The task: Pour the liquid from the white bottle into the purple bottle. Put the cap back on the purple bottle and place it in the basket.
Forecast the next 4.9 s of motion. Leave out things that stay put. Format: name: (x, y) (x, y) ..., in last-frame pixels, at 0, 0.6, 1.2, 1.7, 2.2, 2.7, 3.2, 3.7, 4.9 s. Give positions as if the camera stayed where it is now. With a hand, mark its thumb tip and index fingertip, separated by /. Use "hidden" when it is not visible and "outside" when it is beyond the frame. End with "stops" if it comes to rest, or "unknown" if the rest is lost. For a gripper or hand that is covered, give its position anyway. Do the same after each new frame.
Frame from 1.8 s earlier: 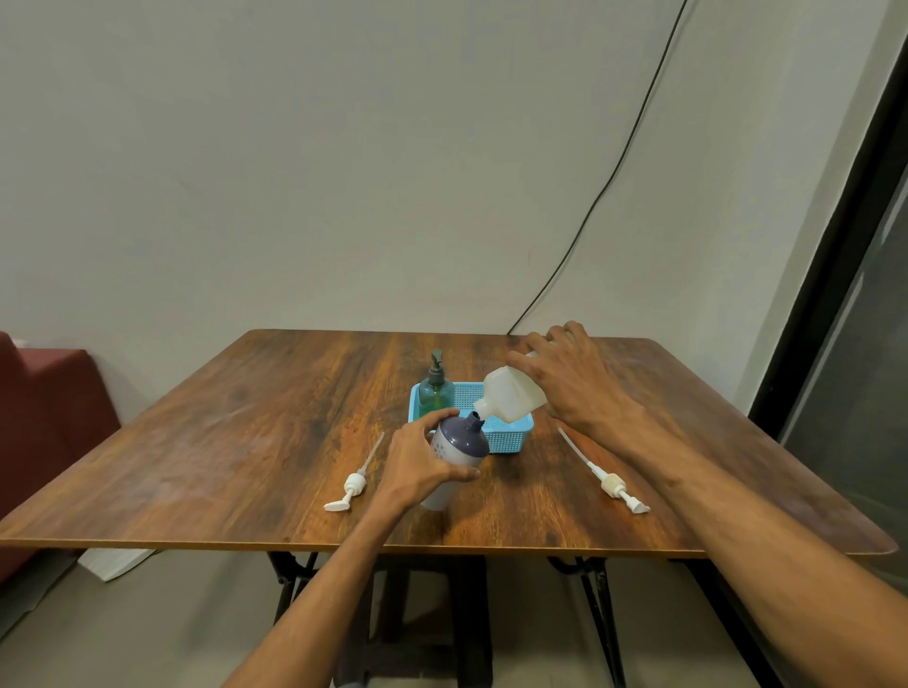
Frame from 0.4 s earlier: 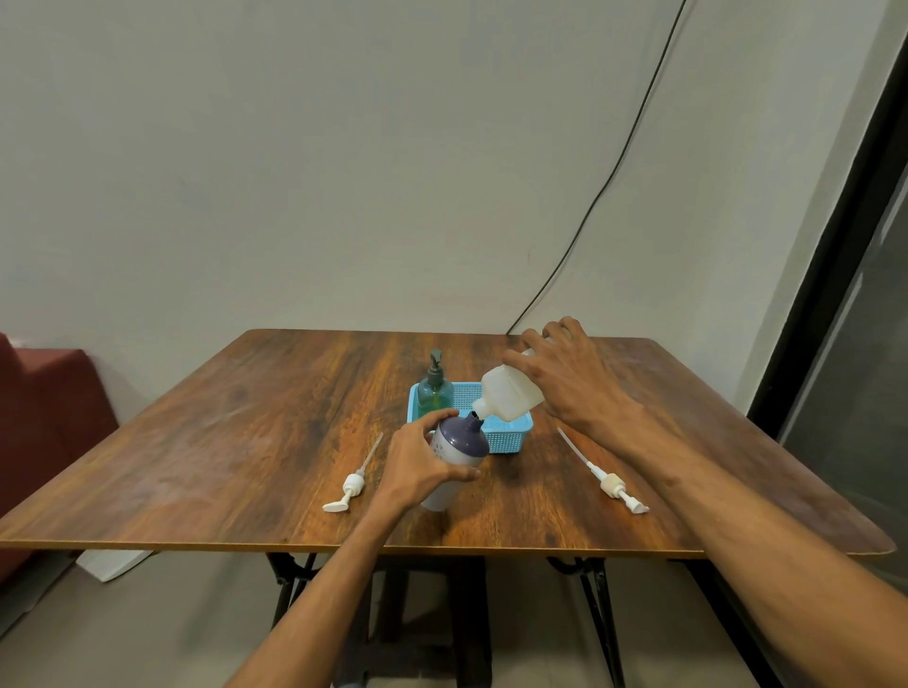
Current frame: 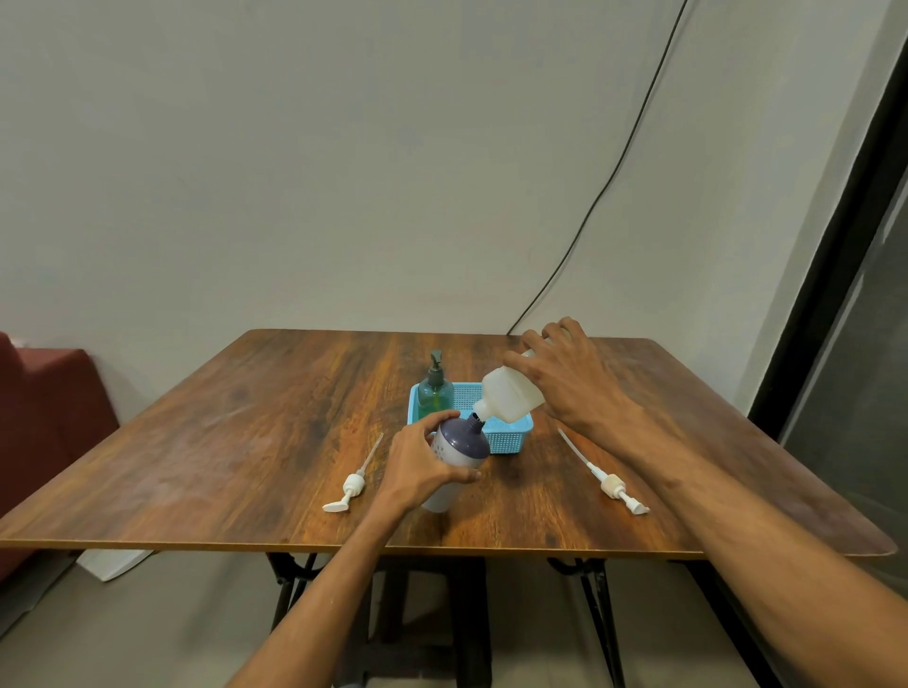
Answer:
translucent white bottle: (521, 387) (523, 390) (537, 425) (546, 452) stops
white pump cap: (355, 484) (355, 484) (355, 484) (355, 484) (355, 484) (355, 484) (355, 484) (354, 484) (393, 391)
left hand: (479, 472)/(455, 417) (481, 472)/(456, 417) (482, 453)/(446, 407) (479, 468)/(442, 418) (484, 476)/(447, 424) (481, 470)/(433, 409) (377, 476)/(362, 446) (374, 487)/(358, 480) (404, 399)/(393, 381)
right hand: (545, 392)/(514, 359) (546, 408)/(518, 367) (522, 464)/(538, 401) (517, 467)/(559, 425) (522, 469)/(569, 429) (538, 448)/(599, 417) (441, 480)/(487, 436) (425, 471)/(473, 432) (429, 472)/(473, 434)

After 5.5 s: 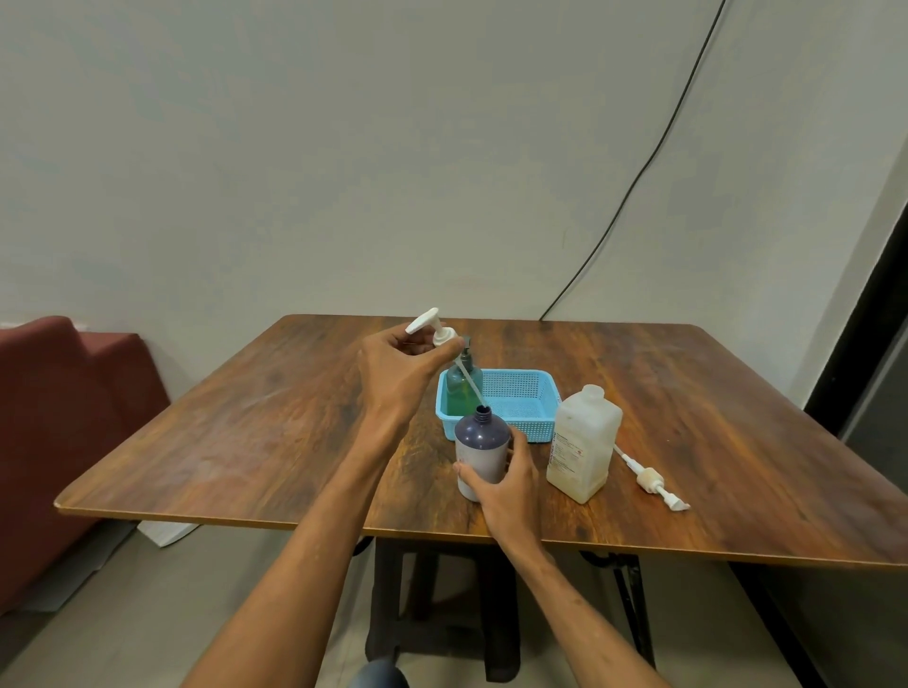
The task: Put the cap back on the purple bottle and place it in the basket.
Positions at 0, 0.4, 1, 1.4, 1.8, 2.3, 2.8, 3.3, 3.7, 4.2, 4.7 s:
white pump cap: (444, 336) (468, 363) (483, 399) stops
left hand: (462, 340)/(444, 329) (482, 368)/(465, 361) (494, 408)/(483, 405) (487, 418)/(474, 390) (495, 410)/(479, 401) (490, 411)/(485, 393) (488, 413)/(490, 394) (499, 408)/(482, 394) (494, 413)/(476, 382) (488, 412)/(495, 398) (486, 415)/(487, 394)

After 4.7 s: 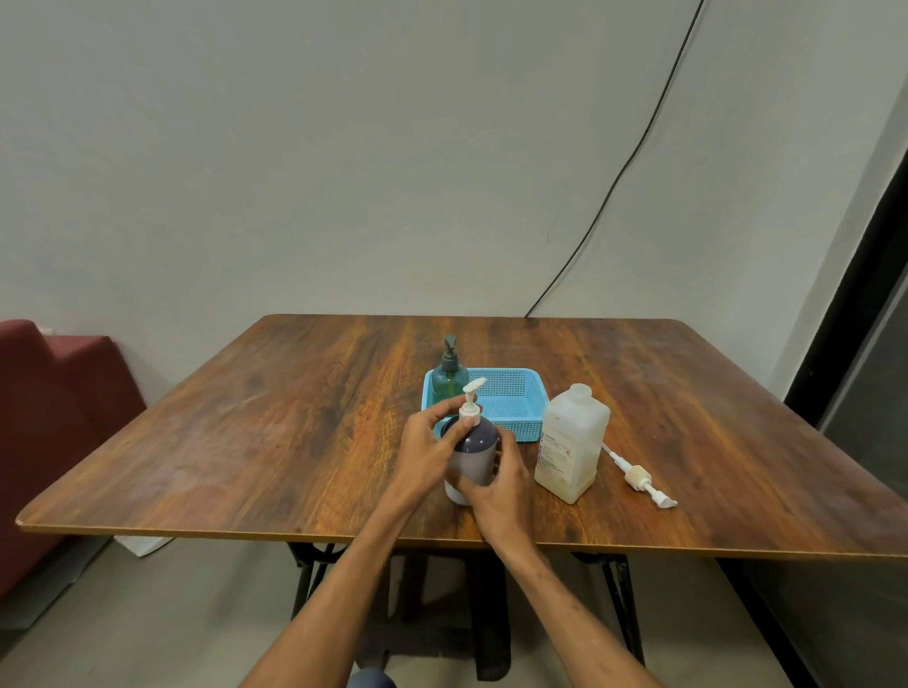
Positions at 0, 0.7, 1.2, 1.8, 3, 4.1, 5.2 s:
purple bottle: (472, 457) (471, 457) (473, 456) (473, 457) (498, 366) (495, 387) (498, 402)
white pump cap: (470, 406) (470, 406) (471, 406) (470, 406) (503, 329) (499, 356) (500, 371)
left hand: (472, 417)/(472, 396) (475, 414)/(482, 402) (475, 418)/(473, 398) (476, 417)/(472, 396) (428, 382)/(429, 369) (427, 395)/(428, 383) (426, 399)/(425, 395)
right hand: (444, 465)/(488, 421) (445, 466)/(488, 422) (445, 466)/(487, 422) (443, 463)/(488, 420) (471, 373)/(513, 350) (468, 398)/(509, 376) (531, 392)/(538, 395)

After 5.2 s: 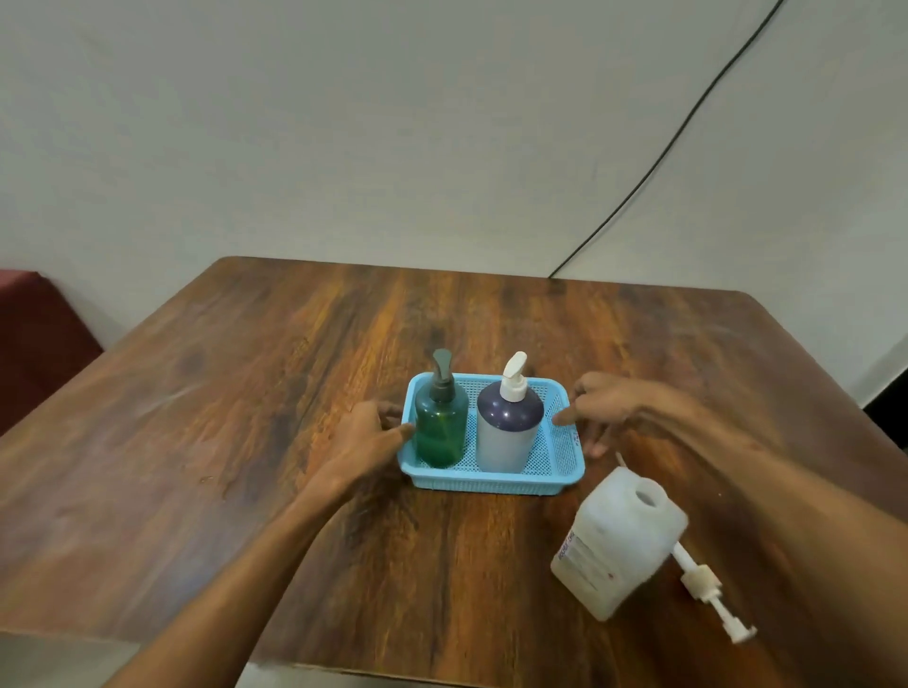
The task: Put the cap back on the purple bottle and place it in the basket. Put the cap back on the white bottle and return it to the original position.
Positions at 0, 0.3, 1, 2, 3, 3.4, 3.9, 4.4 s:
purple bottle: (508, 427) (504, 420) (489, 337) (486, 328) stops
translucent white bottle: (619, 543) (619, 543) (619, 543) (619, 543) (607, 527) (605, 518) (571, 496) (553, 482)
white pump cap: (514, 383) (509, 382) (493, 303) (489, 287) stops
white pump cap with beige collar: (699, 582) (699, 582) (699, 582) (699, 582) (699, 582) (705, 577) (867, 503) (831, 423)
blue plastic basket: (491, 438) (487, 419) (474, 342) (472, 349) stops
left hand: (406, 423)/(408, 412) (403, 416)/(409, 421) (403, 335)/(405, 346) (412, 335)/(403, 312) (672, 646)/(590, 502) (658, 598)/(588, 488) (610, 564)/(549, 468) (584, 548)/(529, 457)
right hand: (555, 422)/(563, 421) (558, 418)/(562, 409) (532, 340)/(536, 336) (547, 323)/(557, 310) (712, 597)/(729, 564) (695, 582)/(717, 568) (868, 512)/(876, 496) (827, 429)/(837, 409)

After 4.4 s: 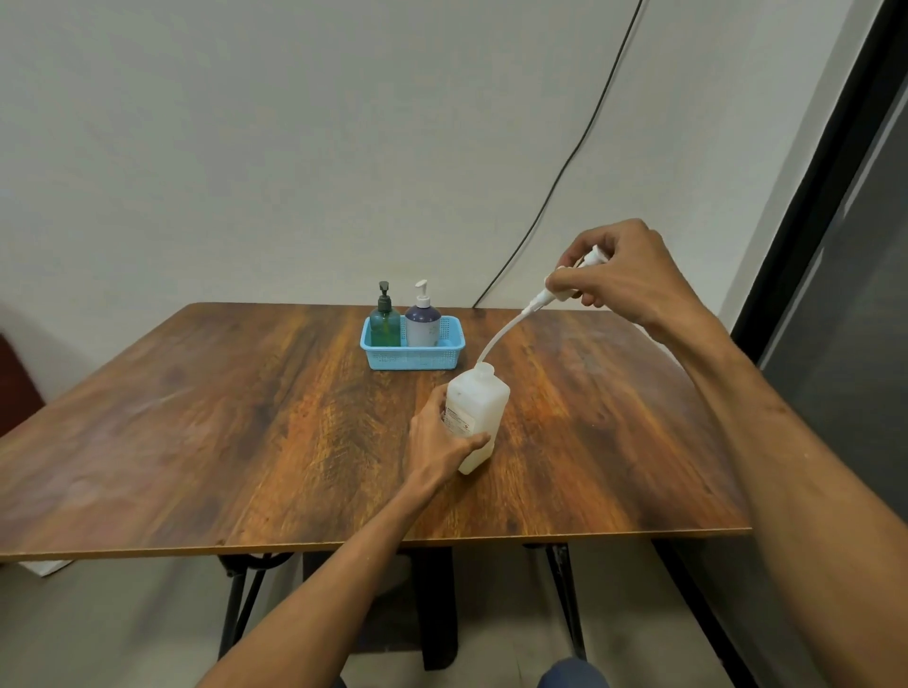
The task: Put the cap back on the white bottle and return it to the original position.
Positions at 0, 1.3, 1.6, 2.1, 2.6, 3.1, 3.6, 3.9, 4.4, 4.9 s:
white pump cap with beige collar: (562, 288) (488, 346) (482, 359) (474, 358) stops
right hand: (557, 287)/(561, 280) (479, 357)/(485, 344) (480, 373)/(474, 360) (457, 372)/(472, 355) (463, 380)/(470, 360) (452, 378)/(463, 347) (464, 374)/(466, 350) (458, 377)/(463, 351) (462, 377)/(467, 352) (454, 379)/(471, 357)

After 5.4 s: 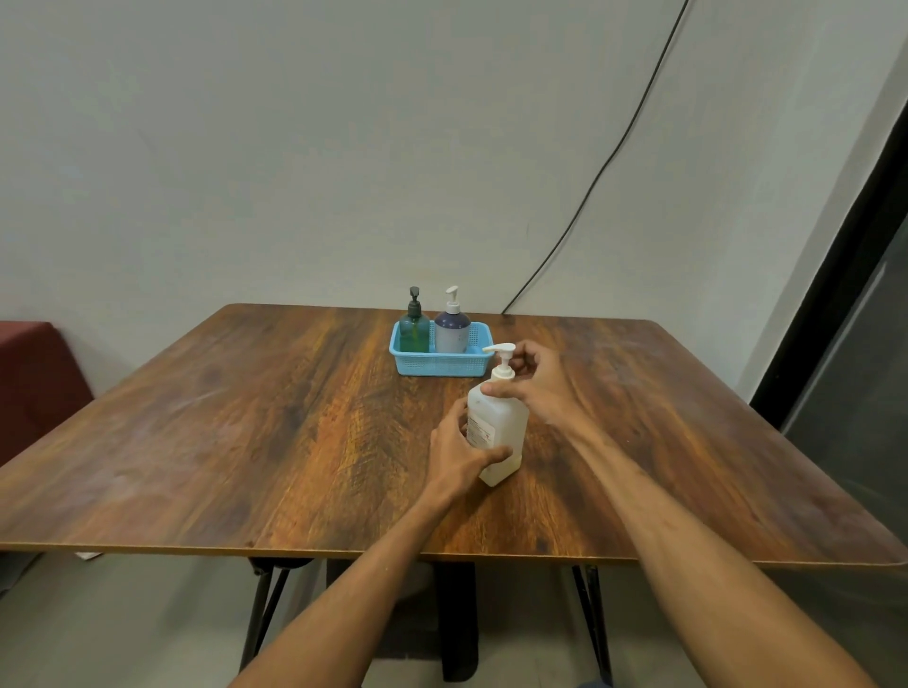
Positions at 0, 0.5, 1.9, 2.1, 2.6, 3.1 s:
translucent white bottle: (497, 430) (495, 429) (567, 288) (603, 279) (624, 314) (621, 317)
white pump cap with beige collar: (502, 370) (501, 370) (577, 247) (616, 245) (628, 290) (627, 294)
left hand: (513, 448)/(479, 398) (511, 447)/(476, 398) (559, 305)/(551, 273) (597, 295)/(593, 266) (619, 327)/(610, 304) (619, 330)/(607, 306)
right hand: (483, 388)/(500, 363) (493, 380)/(503, 357) (561, 295)/(577, 266) (598, 286)/(613, 264) (622, 322)/(631, 296) (620, 328)/(630, 300)

